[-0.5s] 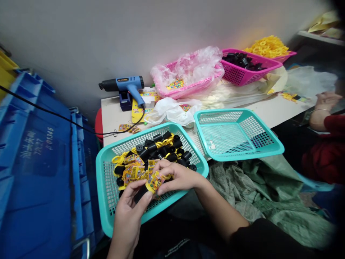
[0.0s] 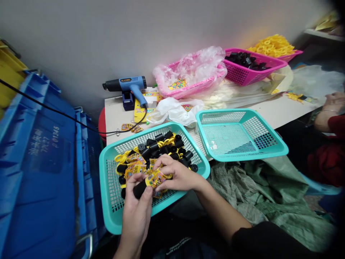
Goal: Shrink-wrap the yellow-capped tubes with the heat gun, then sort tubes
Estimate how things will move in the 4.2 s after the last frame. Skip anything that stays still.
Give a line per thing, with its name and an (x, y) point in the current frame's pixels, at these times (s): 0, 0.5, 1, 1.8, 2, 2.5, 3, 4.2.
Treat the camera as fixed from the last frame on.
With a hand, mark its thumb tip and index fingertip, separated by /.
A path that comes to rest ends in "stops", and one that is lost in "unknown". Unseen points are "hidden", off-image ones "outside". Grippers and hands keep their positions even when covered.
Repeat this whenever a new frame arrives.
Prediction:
black tube with yellow cap: (141, 189) (144, 188) (142, 190) (139, 190) (140, 188) (141, 191) (139, 182) (176, 157)
yellow printed shrink sleeve: (156, 178) (157, 177) (157, 179) (155, 180) (154, 176) (157, 179) (161, 167) (155, 170)
left hand: (149, 183)/(140, 176) (153, 182)/(146, 172) (152, 186)/(145, 179) (149, 184)/(141, 180) (147, 181)/(145, 175) (147, 185)/(142, 177) (135, 179)/(139, 170) (152, 190)/(148, 196)
right hand: (155, 194)/(159, 186) (156, 193)/(157, 185) (158, 198)/(156, 188) (154, 197)/(157, 187) (154, 195)/(151, 183) (155, 200)/(153, 192) (158, 171)/(153, 169) (173, 153)/(174, 150)

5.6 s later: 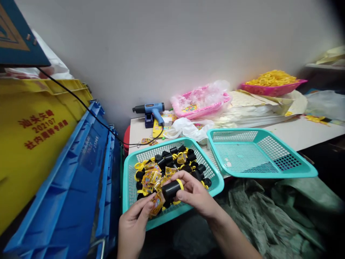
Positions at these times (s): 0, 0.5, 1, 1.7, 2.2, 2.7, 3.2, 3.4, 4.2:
black tube with yellow cap: (172, 189) (175, 200) (174, 203) (186, 171) (184, 176) (183, 178) (181, 179) (182, 177) (180, 185)
yellow printed shrink sleeve: (156, 203) (157, 210) (155, 209) stops
yellow printed shrink sleeve: hidden hidden hidden hidden hidden hidden hidden (150, 165) (164, 184)
left hand: (153, 201)/(154, 196) (152, 200)/(155, 196) (153, 200)/(156, 199) (157, 184)/(157, 174) (151, 169)/(152, 177) (153, 180)/(151, 170) (150, 170)/(152, 168) (152, 163)/(152, 164) (157, 194)/(160, 191)
right hand: (176, 197)/(171, 183) (178, 207)/(171, 193) (176, 214)/(168, 196) (188, 170)/(185, 167) (186, 176)/(183, 172) (185, 177)/(182, 174) (184, 179)/(180, 175) (185, 177)/(181, 174) (169, 182)/(172, 187)

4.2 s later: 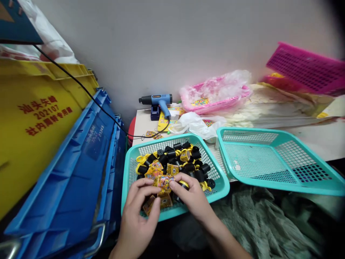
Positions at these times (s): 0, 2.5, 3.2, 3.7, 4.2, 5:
black tube with yellow cap: (180, 187) (180, 178) (186, 192) (185, 196) (177, 202) (179, 190)
yellow printed shrink sleeve: (149, 204) (149, 204) (149, 204) (170, 202) (161, 203) (160, 192)
yellow printed shrink sleeve: (163, 182) (172, 180) (169, 181) stops
right hand: (169, 182)/(171, 187) (174, 175)/(170, 175) (176, 191)/(169, 186) (180, 193)/(180, 191) (183, 208)/(178, 193) (184, 196)/(182, 182)

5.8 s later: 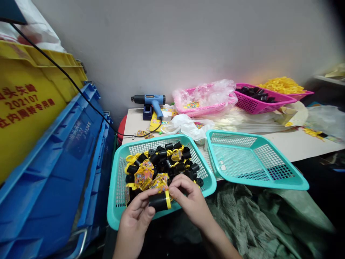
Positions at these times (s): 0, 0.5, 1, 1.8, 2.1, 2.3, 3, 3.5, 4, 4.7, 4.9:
black tube with yellow cap: (160, 201) (153, 198) (152, 197) (151, 203) (151, 204) (152, 209) (147, 203) (145, 206) (143, 204) (150, 208) (151, 207)
left hand: (154, 204)/(156, 192) (146, 197)/(150, 190) (155, 196)/(156, 187) (159, 205)/(156, 190) (159, 209)/(157, 191) (160, 212)/(161, 193) (154, 202)/(150, 190) (151, 208)/(148, 193) (153, 204)/(150, 192) (157, 210)/(155, 196) (156, 209)/(154, 195)
right hand: (168, 188)/(169, 194) (169, 180)/(170, 187) (170, 182)/(169, 185) (159, 195)/(161, 193) (159, 195)/(158, 194) (160, 194)/(157, 197) (161, 194)/(157, 192) (155, 198)/(152, 196) (160, 196)/(160, 200) (159, 199)/(157, 198) (161, 197)/(160, 200)

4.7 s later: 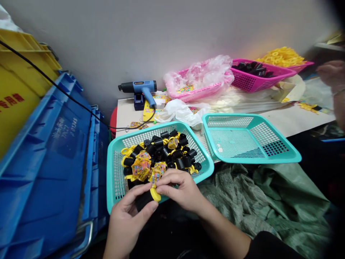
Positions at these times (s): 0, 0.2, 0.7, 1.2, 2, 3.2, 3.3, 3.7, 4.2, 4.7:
black tube with yellow cap: (148, 198) (149, 197) (145, 203) (145, 199) (143, 200) (146, 199) (146, 203) (145, 200) (139, 200) (144, 201)
yellow printed shrink sleeve: (157, 174) (157, 174) (154, 178) (155, 180) (156, 179) (158, 185) (160, 186) (158, 184) (153, 188) (156, 185)
left hand: (155, 199)/(152, 186) (154, 197)/(151, 185) (152, 197)/(146, 189) (147, 198)/(142, 189) (147, 198)/(143, 188) (154, 200)/(150, 190) (154, 200)/(151, 191) (153, 197)/(148, 190) (146, 197)/(141, 188) (148, 203)/(144, 192)
right hand: (155, 189)/(154, 188) (158, 187)/(157, 189) (160, 194)/(158, 193) (159, 178)/(162, 176) (164, 185)/(164, 183) (158, 200)/(156, 193) (160, 200)/(157, 196) (159, 201)/(160, 194) (156, 208)/(155, 193) (158, 193)/(157, 193)

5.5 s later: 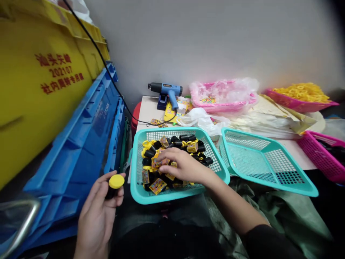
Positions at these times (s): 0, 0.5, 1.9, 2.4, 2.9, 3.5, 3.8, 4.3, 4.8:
black tube with yellow cap: (114, 186) (187, 157) (196, 167) (186, 179) (184, 183) (180, 183) (178, 180) (177, 188) (176, 189)
yellow printed shrink sleeve: (163, 161) (175, 168) stops
yellow printed shrink sleeve: (157, 186) (157, 186) (168, 180) (171, 186) (169, 185) (171, 185) (165, 182) (168, 189) (169, 189)
left hand: (113, 179)/(116, 173) (153, 177)/(147, 177) (166, 175)/(163, 173) (170, 181)/(168, 178) (168, 182)/(168, 178) (172, 182)/(171, 179) (173, 186)/(171, 173) (180, 195)/(175, 182) (182, 195)/(178, 183)
right hand: (161, 164)/(158, 157) (181, 163)/(179, 152) (202, 171)/(193, 161) (190, 181)/(182, 172) (188, 189)/(180, 176) (183, 187)/(179, 178) (181, 189)/(181, 174) (190, 188)/(175, 170) (186, 186)/(172, 173)

